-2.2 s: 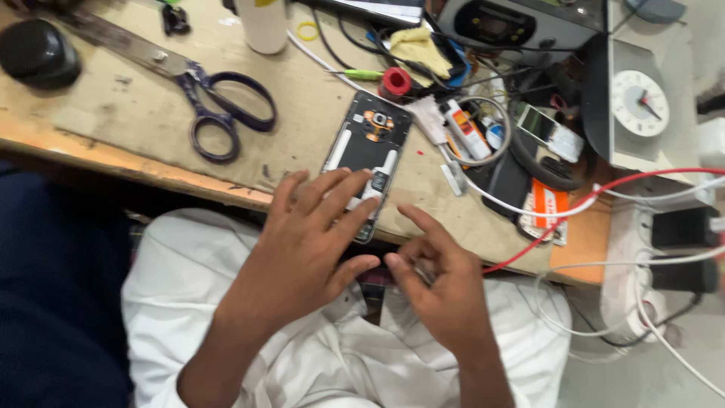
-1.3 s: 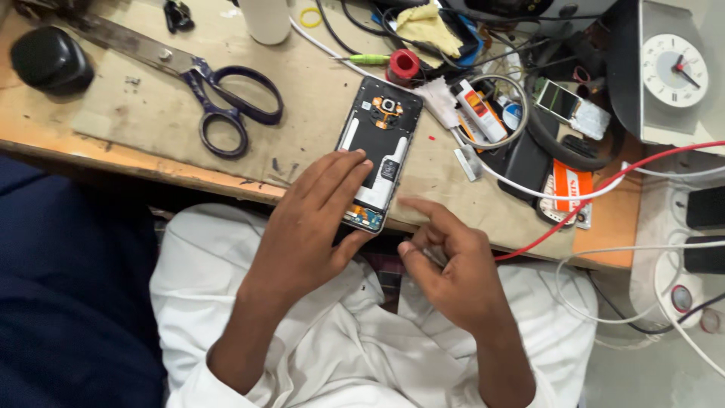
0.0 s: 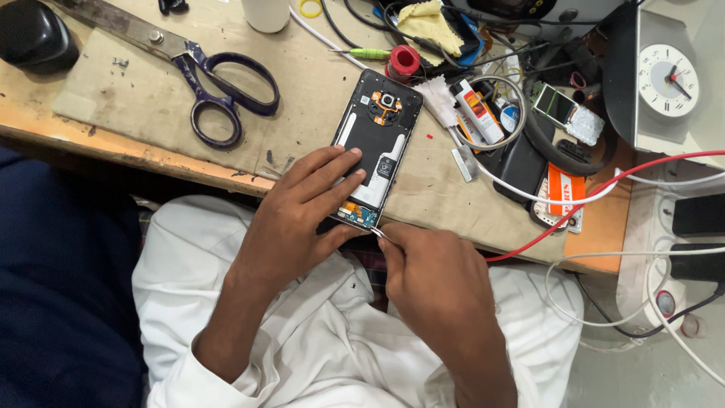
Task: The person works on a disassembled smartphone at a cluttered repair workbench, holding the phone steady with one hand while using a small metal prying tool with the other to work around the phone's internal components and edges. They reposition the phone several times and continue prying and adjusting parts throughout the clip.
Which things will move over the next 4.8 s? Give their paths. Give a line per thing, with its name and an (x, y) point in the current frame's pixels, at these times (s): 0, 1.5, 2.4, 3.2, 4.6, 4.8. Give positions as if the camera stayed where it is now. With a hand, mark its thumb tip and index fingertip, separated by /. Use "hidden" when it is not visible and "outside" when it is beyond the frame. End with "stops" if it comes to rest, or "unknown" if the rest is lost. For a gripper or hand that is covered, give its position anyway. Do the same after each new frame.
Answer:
opened black smartphone: (370, 151) (380, 161) (389, 167) (396, 172) (404, 176) (405, 176)
metal tweezers: (385, 237) (395, 241) (406, 243) (410, 242) (437, 254) (416, 239)
left hand: (355, 234)/(363, 175) (366, 239)/(374, 182) (374, 245)/(380, 187) (377, 249)/(387, 191) stops
right hand: (384, 242)/(382, 237) (398, 248)/(400, 238) (413, 248)/(410, 236) (415, 246)/(417, 236) (419, 252)/(423, 238) (420, 243)/(419, 235)

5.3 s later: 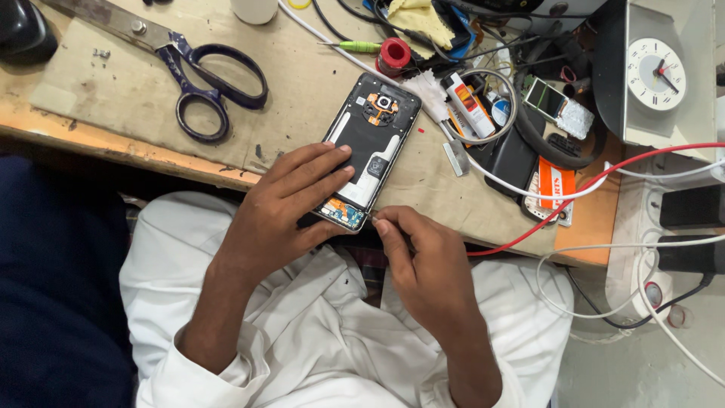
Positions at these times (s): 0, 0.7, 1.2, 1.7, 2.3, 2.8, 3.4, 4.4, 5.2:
opened black smartphone: (361, 153) (370, 159) (376, 164) (382, 166) (398, 163) (444, 100) stops
metal tweezers: (377, 220) (383, 225) (385, 226) (387, 228) hidden hidden (449, 234) (475, 234) (465, 233)
single-edge razor blade: (455, 158) (455, 158) (455, 158) (455, 158) (455, 158) (455, 158) (455, 158) (462, 203) (472, 195)
left hand: (341, 230)/(351, 171) (345, 233)/(356, 174) (350, 238)/(361, 180) (354, 240)/(365, 183) (372, 240)/(382, 183) (498, 261)/(497, 192) (452, 229)/(463, 200) (519, 233)/(509, 207) (514, 217)/(505, 215)
right hand: (382, 226)/(381, 219) (381, 227)/(384, 220) (386, 230)/(387, 222) (393, 236)/(393, 228) (415, 242)/(410, 235) (526, 219)/(510, 209) (525, 175)/(528, 184) (534, 216)/(554, 201) (523, 205)/(550, 199)

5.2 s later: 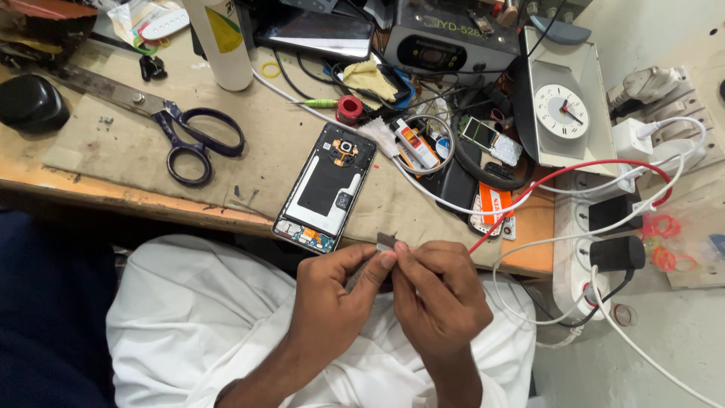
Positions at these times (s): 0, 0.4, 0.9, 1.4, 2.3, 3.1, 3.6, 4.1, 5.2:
opened black smartphone: (325, 189) (325, 189) (325, 189) (325, 189) (325, 189) (321, 187) (319, 197) stops
metal tweezers: (362, 272) (386, 249) (390, 254) (401, 272) (368, 263) (367, 242) (368, 257) (370, 256) (370, 244)
single-edge razor blade: (386, 243) (414, 225) (388, 201) stops
left hand: (391, 259)/(393, 257) (378, 250)/(395, 283) (380, 257)/(391, 269) (395, 287)/(396, 291) (327, 265)/(316, 215) (340, 265)/(341, 218) (339, 272)/(341, 228) stops
right hand: (393, 250)/(400, 246) (419, 234)/(426, 228) (410, 219)/(396, 198) (420, 261)/(409, 265) (368, 277)/(365, 260) (365, 251)/(363, 242) (361, 263)/(361, 258) (368, 262)/(368, 265) (369, 250)/(371, 253)

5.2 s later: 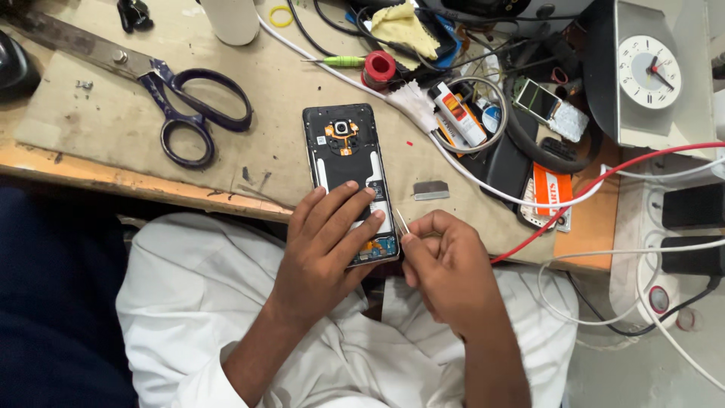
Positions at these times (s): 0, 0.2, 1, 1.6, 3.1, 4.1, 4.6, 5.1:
opened black smartphone: (350, 185) (348, 185) (351, 186) (354, 189) (355, 198) stops
metal tweezers: (404, 228) (397, 204) (392, 179) (397, 189) (400, 222) (397, 219) (392, 209) (397, 215)
left hand: (375, 261)/(380, 215) (375, 258)/(378, 214) (378, 259)/(379, 214) (381, 261)/(383, 217) (361, 275)/(373, 233) (352, 285)/(367, 243) (346, 284)/(363, 243) (349, 285)/(369, 223)
right hand: (404, 234)/(405, 237) (399, 218)/(399, 222) (392, 190)/(397, 195) (398, 201)/(402, 207) (400, 236)/(393, 238) (398, 231)/(391, 232) (393, 222)/(388, 224) (398, 230)/(396, 217)

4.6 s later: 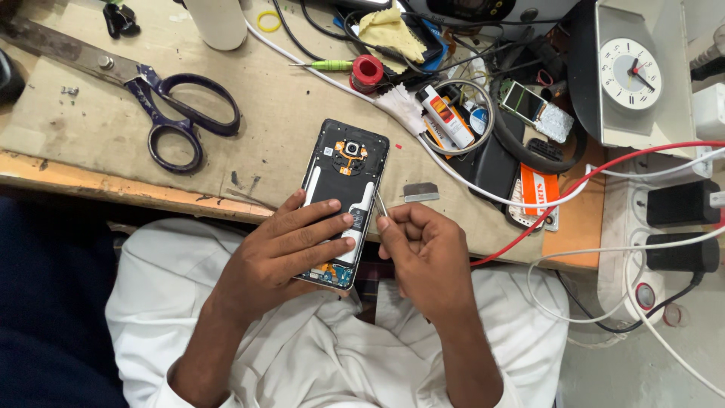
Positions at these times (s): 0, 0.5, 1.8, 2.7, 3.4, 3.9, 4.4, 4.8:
opened black smartphone: (340, 205) (343, 202) (349, 201) (344, 191) (352, 189) (352, 183) stops
metal tweezers: (382, 210) (387, 216) (453, 184) hidden hidden (475, 170) (442, 205) (430, 208)
single-edge razor blade: (420, 192) (420, 192) hidden (440, 165) (442, 160) (433, 156) stops
left hand: (336, 287)/(352, 244) (339, 288)/(357, 224) (328, 260)/(365, 205) (345, 245)/(358, 188) (335, 237)/(363, 190) (340, 228)/(367, 182) (313, 232)/(370, 189) (318, 225)/(369, 189)
right hand: (383, 223)/(378, 224) (388, 231)/(386, 218) (423, 246)/(423, 231) (460, 175)/(450, 152) (463, 151)/(451, 138) (482, 188)/(489, 161) (447, 223)/(441, 206) (435, 228)/(430, 216)

